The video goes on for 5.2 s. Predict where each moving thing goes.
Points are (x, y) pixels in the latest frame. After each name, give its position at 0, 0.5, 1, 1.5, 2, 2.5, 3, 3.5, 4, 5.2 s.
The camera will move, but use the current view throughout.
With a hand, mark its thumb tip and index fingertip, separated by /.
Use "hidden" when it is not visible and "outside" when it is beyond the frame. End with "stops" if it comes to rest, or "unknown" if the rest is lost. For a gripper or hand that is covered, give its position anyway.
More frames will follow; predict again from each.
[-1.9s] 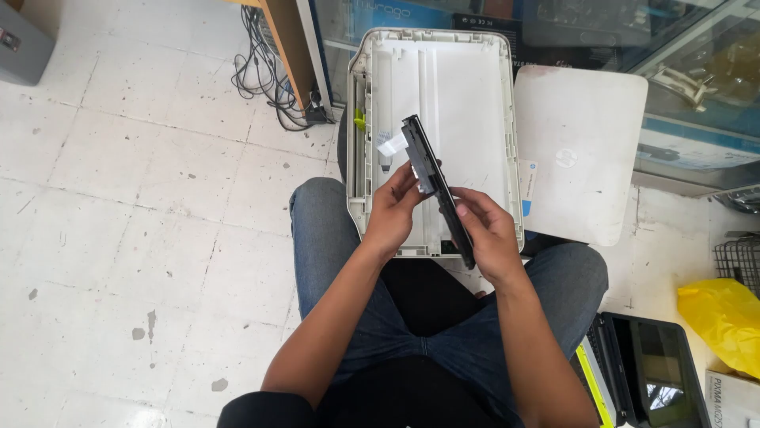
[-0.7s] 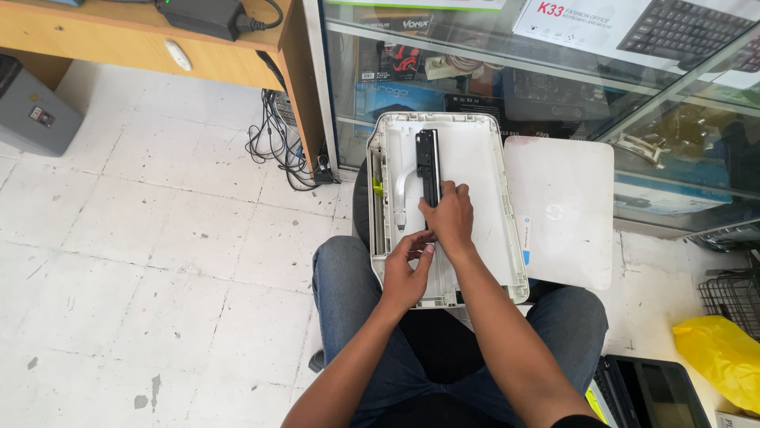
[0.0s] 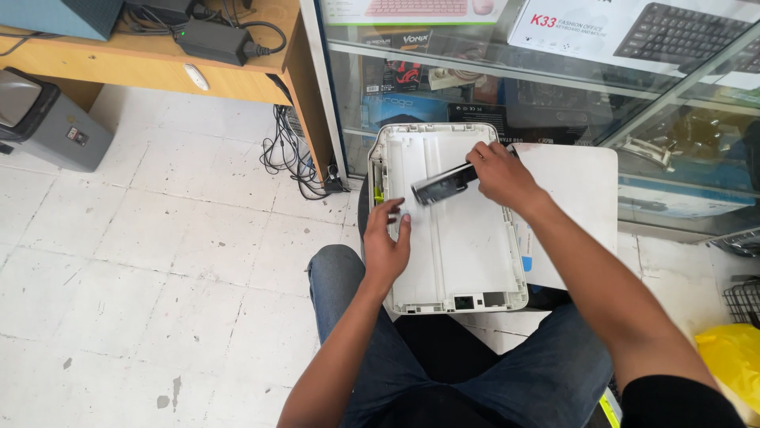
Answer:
black scanner sensor bar: (461, 178) (427, 175) (425, 176) (428, 181) (427, 181) (452, 191) (459, 180) (450, 185) (423, 177) (421, 177)
left hand: (405, 217)/(400, 201) (429, 230)/(424, 208) (436, 233)/(423, 206) (432, 233)/(424, 211) (430, 233)/(420, 211) (444, 241)/(426, 210) (431, 177)/(438, 145) (411, 165)/(403, 150) (410, 178)/(405, 159) (385, 171)/(391, 156)
right hand: (488, 179)/(478, 165) (439, 164)/(419, 157) (428, 202)/(430, 184) (431, 206)/(433, 188) (429, 209)/(433, 185) (465, 202)/(460, 180) (476, 200)/(472, 176) (464, 193)/(454, 187) (419, 195)/(435, 179) (418, 194)/(435, 179)

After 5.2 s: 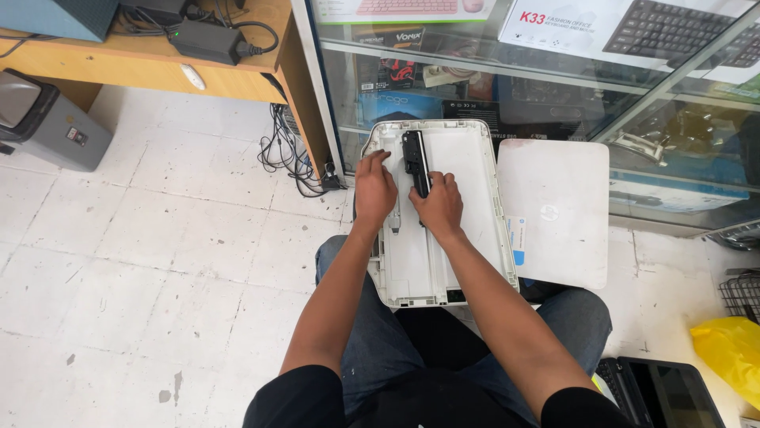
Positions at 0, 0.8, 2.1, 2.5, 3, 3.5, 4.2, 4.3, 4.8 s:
black scanner sensor bar: (418, 174) (421, 178) (424, 178) (419, 178) (426, 177) (424, 176) (444, 187) (445, 173) (423, 173)
left hand: (382, 167)/(388, 153) (372, 162)/(375, 150) (416, 220)/(412, 208) (417, 221)/(408, 208) (415, 226)/(403, 211) (400, 179)/(396, 175) (445, 160)/(452, 130) (429, 122)/(427, 99) (396, 164)/(398, 149)
right hand: (414, 190)/(431, 176) (420, 194)/(438, 182) (433, 224)/(430, 186) (430, 230)/(427, 186) (431, 223)/(434, 185) (449, 216)/(437, 179) (457, 206)/(463, 180) (449, 202)/(464, 183) (419, 193)/(440, 180)

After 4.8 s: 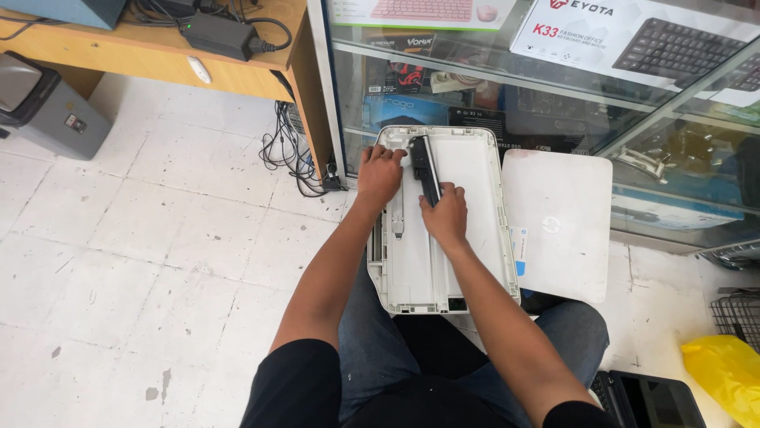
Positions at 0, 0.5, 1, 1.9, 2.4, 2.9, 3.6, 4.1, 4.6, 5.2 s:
black scanner sensor bar: (426, 178) (422, 180) (412, 189) (431, 183) (425, 183) (430, 182) (426, 186) (419, 185) (420, 184) (431, 185)
left hand: (400, 169)/(402, 154) (406, 173)/(399, 159) (387, 154)/(389, 142) (416, 169)/(416, 152) (423, 180)/(421, 158) (432, 168)/(429, 144) (430, 167)/(429, 145) (409, 160)/(415, 142) (407, 159)/(419, 144) (419, 164)/(426, 152)
right hand: (422, 199)/(443, 187) (418, 199)/(439, 193) (403, 203)/(426, 200) (425, 200)/(449, 187) (417, 198)/(438, 192) (425, 237)/(440, 218) (423, 235)/(427, 215) (430, 232)/(421, 219) (420, 230)/(429, 207) (434, 229)/(438, 209)

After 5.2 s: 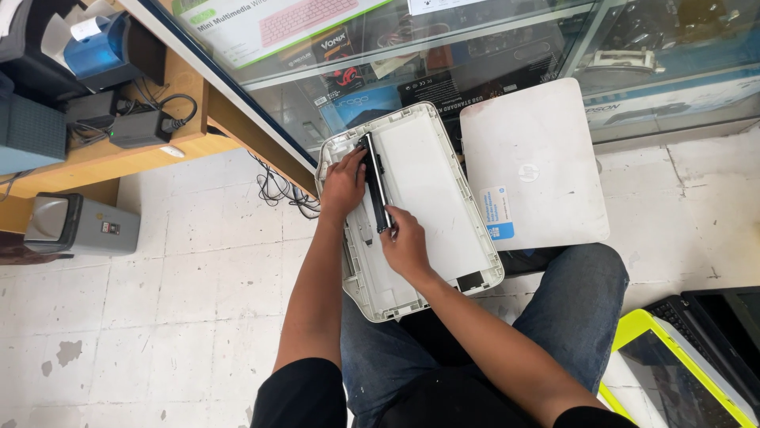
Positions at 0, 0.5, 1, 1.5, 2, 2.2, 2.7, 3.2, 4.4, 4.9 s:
black scanner sensor bar: (376, 184) (367, 182) (370, 181) (384, 182) (386, 185) (383, 187) (379, 187) (392, 151) (393, 184) (387, 193)
left hand: (363, 166)/(367, 151) (354, 163)/(356, 151) (357, 164)/(359, 149) (377, 174)/(373, 152) (379, 176)/(362, 144) (379, 177)/(368, 148) (379, 177)/(372, 150) (345, 155)/(335, 147) (378, 246)/(373, 239) (359, 261)/(350, 249)
right hand: (388, 229)/(387, 208) (375, 235)/(368, 220) (379, 228)/(374, 214) (388, 233)/(399, 219) (399, 235)/(411, 215) (397, 230)/(405, 209) (385, 236)/(399, 209) (456, 166)/(434, 140) (399, 192)/(402, 178) (397, 199)/(399, 189)

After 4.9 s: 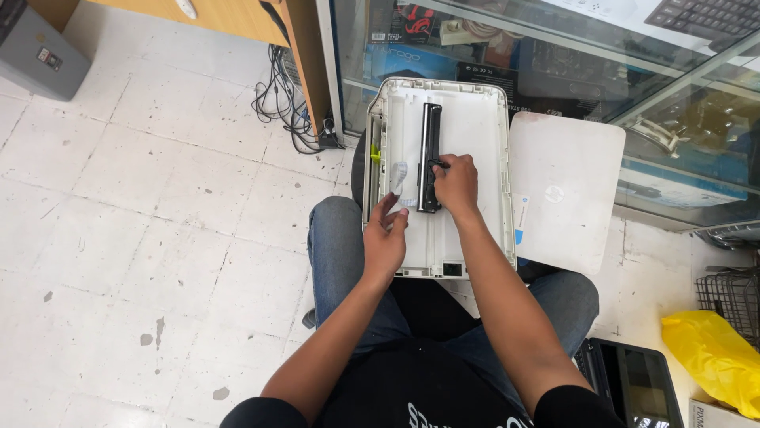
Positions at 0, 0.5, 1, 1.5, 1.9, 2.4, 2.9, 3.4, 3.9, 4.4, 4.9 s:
black scanner sensor bar: (430, 158) (425, 156) (429, 158) (429, 153) (432, 159) (423, 161) (430, 155) (431, 143) (429, 149) (430, 161) (430, 178)
left hand: (403, 211)/(389, 196) (436, 229)/(427, 200) (437, 229)/(423, 200) (439, 232)/(422, 199) (431, 216)/(419, 187) (431, 219)/(419, 197) (430, 214)/(422, 191) (427, 199)/(419, 173) (430, 205)/(420, 174) (436, 224)/(421, 176) (432, 238)/(422, 195)
right hand: (438, 168)/(443, 160) (418, 168)/(429, 156) (419, 174)/(434, 154) (424, 170)/(434, 154) (438, 176)/(442, 155) (440, 180)/(436, 161) (443, 177)/(439, 158) (441, 162)/(440, 143) (441, 165)/(438, 149) (442, 179)/(437, 163) (441, 198)/(437, 183)

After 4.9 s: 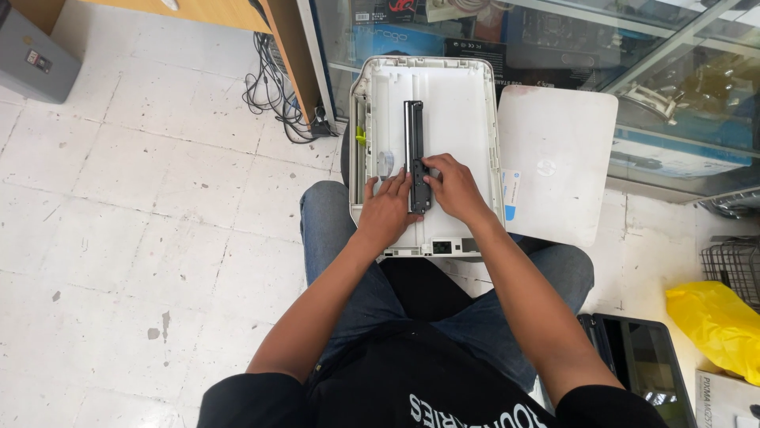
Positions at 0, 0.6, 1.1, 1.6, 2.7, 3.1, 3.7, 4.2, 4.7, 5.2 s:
black scanner sensor bar: (416, 157) (416, 169) (416, 152) (416, 124) (417, 163) (416, 172) (416, 146) (417, 127) (417, 152) (420, 168)
left hand: (421, 218)/(409, 175) (427, 222)/(408, 179) (425, 201)/(410, 163) (421, 169)/(411, 136) (421, 206)/(411, 171) (421, 218)/(410, 181) (421, 190)/(409, 155) (420, 172)/(408, 136) (423, 196)/(408, 160) (430, 213)/(414, 155)
right hand: (428, 176)/(424, 161) (425, 209)/(423, 175) (423, 190)/(421, 157) (422, 160)/(422, 129) (425, 201)/(424, 169) (426, 212)/(423, 180) (424, 183)/(422, 152) (422, 164)/(424, 131) (423, 188)/(425, 158) (425, 205)/(429, 177)

